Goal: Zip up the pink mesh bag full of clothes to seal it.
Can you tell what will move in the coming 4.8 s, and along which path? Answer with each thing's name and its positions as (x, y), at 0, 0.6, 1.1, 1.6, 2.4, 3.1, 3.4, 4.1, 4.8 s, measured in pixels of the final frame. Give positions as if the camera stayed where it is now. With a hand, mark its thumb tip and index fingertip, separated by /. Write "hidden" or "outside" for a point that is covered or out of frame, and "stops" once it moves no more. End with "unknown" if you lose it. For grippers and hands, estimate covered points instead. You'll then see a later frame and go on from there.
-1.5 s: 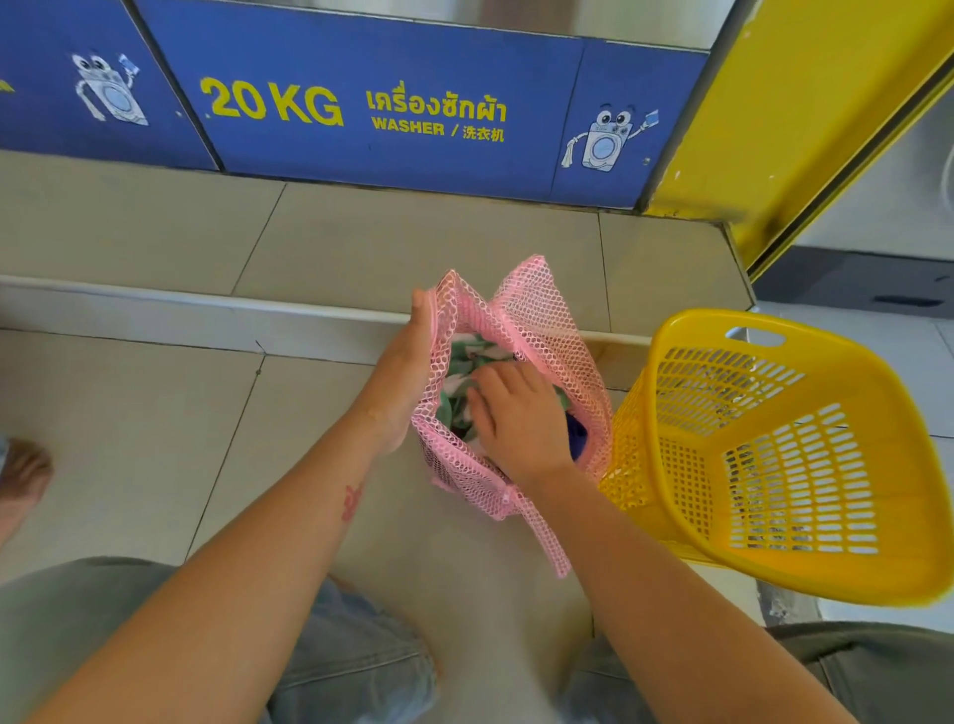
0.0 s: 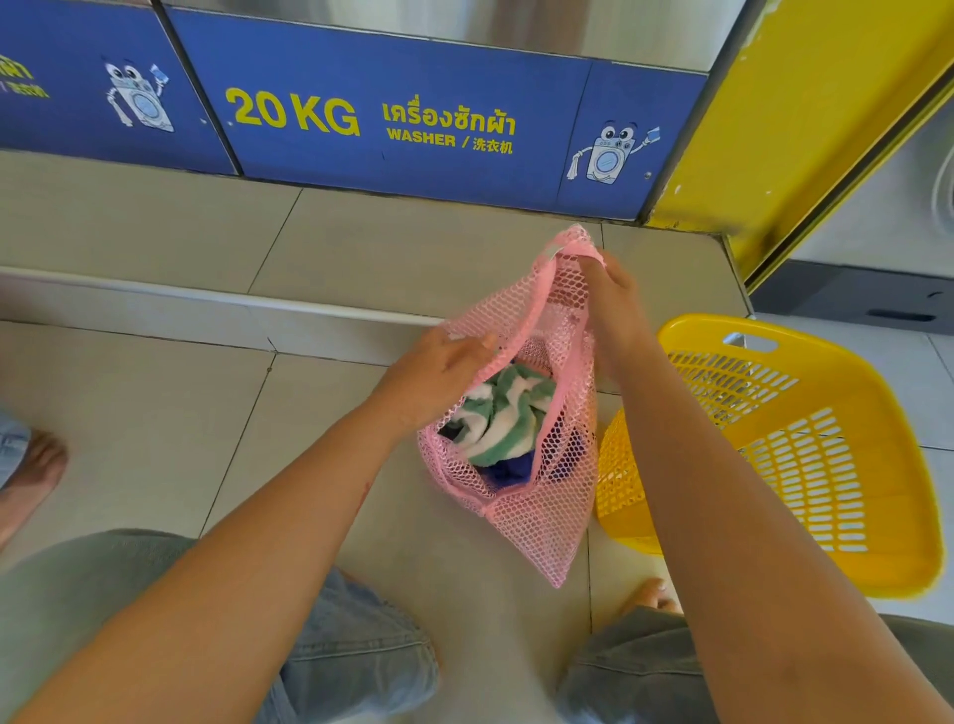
pink mesh laundry bag: (519, 411) (522, 418) (516, 417) (515, 397) (491, 412) (481, 417) (493, 439) (508, 436) (467, 441)
green and white striped cloth: (501, 413) (497, 422) (490, 426) (504, 404) (470, 392) (454, 379) (452, 399) (507, 402) (453, 407)
left hand: (496, 331)/(501, 361) (538, 273)/(529, 294) (513, 265)/(506, 254) (488, 511)/(493, 511) (480, 457)/(474, 464) (472, 417)/(480, 429) (471, 522)/(471, 533) (486, 373)/(479, 364) (417, 378)/(410, 386)
right hand: (576, 255)/(552, 255) (567, 293)/(541, 284) (544, 286)/(533, 289) (572, 254)/(569, 264) (492, 385)/(496, 383) (481, 411)/(488, 415) (529, 337)/(529, 345) (536, 314)/(541, 322) (493, 370)/(543, 352)

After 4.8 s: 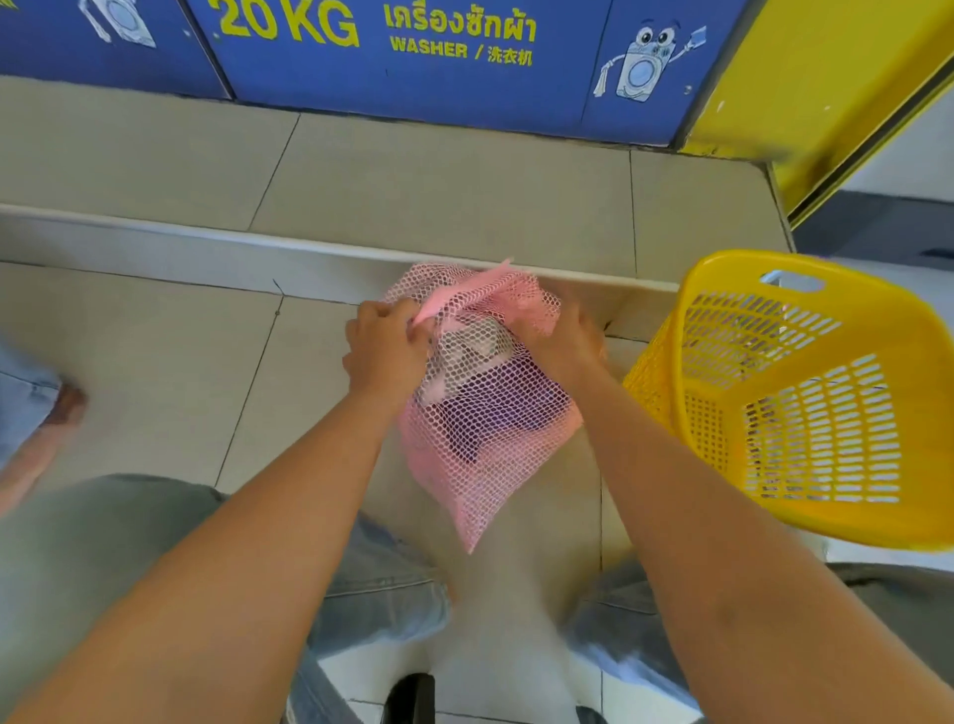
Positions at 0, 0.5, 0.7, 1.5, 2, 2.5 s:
pink mesh laundry bag: (480, 385) (476, 378) (479, 383) (477, 296) (507, 123) (488, 142)
green and white striped cloth: (465, 351) (450, 353) (449, 348) (418, 242) (461, 57) (386, 111)
left hand: (427, 319)/(420, 328) (423, 333)/(355, 319) (431, 326)/(394, 338) (400, 222)/(404, 229) (421, 63)/(426, 83) (490, 155)/(461, 82)
right hand: (508, 311)/(562, 293) (521, 351)/(593, 333) (518, 342)/(571, 338) (564, 265)/(588, 243) (595, 98)/(629, 107) (531, 133)/(581, 76)

